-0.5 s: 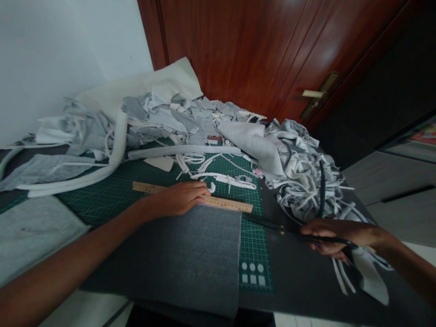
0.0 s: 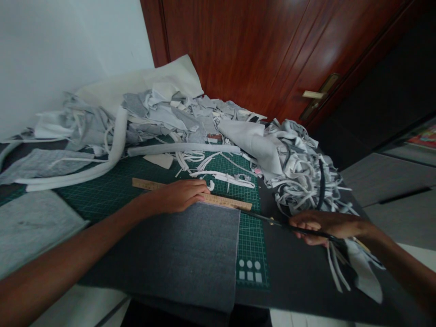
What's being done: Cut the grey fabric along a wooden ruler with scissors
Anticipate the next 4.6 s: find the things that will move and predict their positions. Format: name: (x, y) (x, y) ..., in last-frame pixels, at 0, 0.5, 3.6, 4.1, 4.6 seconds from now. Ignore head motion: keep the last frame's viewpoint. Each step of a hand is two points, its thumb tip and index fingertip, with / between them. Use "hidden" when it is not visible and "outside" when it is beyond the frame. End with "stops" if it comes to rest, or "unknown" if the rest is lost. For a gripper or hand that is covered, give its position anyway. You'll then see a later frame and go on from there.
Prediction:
black scissors: (286, 225) (279, 221) hidden (275, 216) hidden

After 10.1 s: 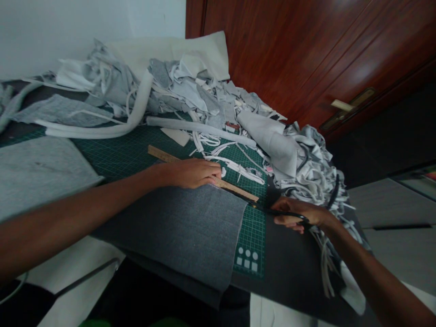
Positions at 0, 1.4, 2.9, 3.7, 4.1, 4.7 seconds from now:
black scissors: (266, 210) (264, 210) (264, 210) (259, 209) (258, 209) (255, 206)
right hand: (273, 224)/(288, 223) (272, 225)/(285, 223) (281, 223)/(286, 223) (273, 222)/(280, 222) (271, 222)/(279, 221) (267, 217)/(277, 218)

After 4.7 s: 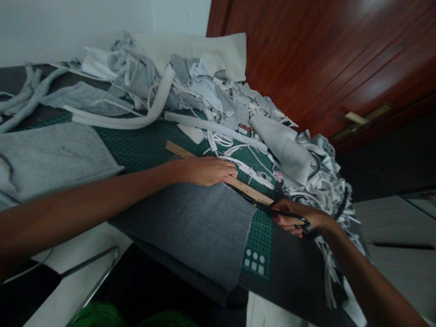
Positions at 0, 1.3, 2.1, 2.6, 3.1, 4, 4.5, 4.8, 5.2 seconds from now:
black scissors: (265, 209) (264, 209) (264, 208) (264, 208) (263, 209) (264, 207) (258, 204) (255, 202) (254, 201)
right hand: (278, 222)/(285, 223) (273, 223)/(286, 223) (273, 224)/(287, 225) (273, 224)/(287, 225) (272, 224)/(286, 223) (281, 223)/(286, 224) (268, 221)/(277, 219) (263, 214)/(274, 216) (261, 215)/(269, 215)

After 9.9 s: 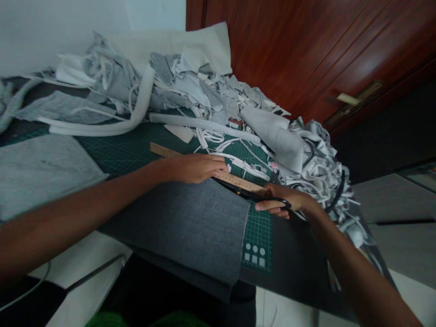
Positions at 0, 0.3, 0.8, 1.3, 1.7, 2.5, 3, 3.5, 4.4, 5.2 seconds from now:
wooden ruler: (208, 170) (209, 169) (207, 170) (208, 169) (207, 168) (205, 164) (203, 157) (193, 165) (195, 171) (192, 179)
folded dark grey fabric: (185, 224) (185, 224) (185, 224) (185, 224) (185, 224) (185, 224) (185, 224) (185, 224) (198, 233) (207, 243)
left hand: (221, 174)/(225, 180) (221, 174)/(225, 179) (221, 173)/(225, 179) (221, 172)/(225, 178) (221, 171)/(225, 177) (215, 168)/(215, 173) (208, 161)/(206, 165) (212, 172)/(200, 176) (207, 174)/(203, 182) (207, 181)/(208, 188)
right hand: (254, 211)/(272, 209) (255, 211)/(270, 209) (256, 210)/(272, 207) (256, 207)/(269, 207) (252, 206)/(266, 205) (251, 206)/(267, 204) (252, 204)/(261, 203) (251, 204)/(262, 203) (248, 205)/(258, 204) (248, 207)/(258, 205)

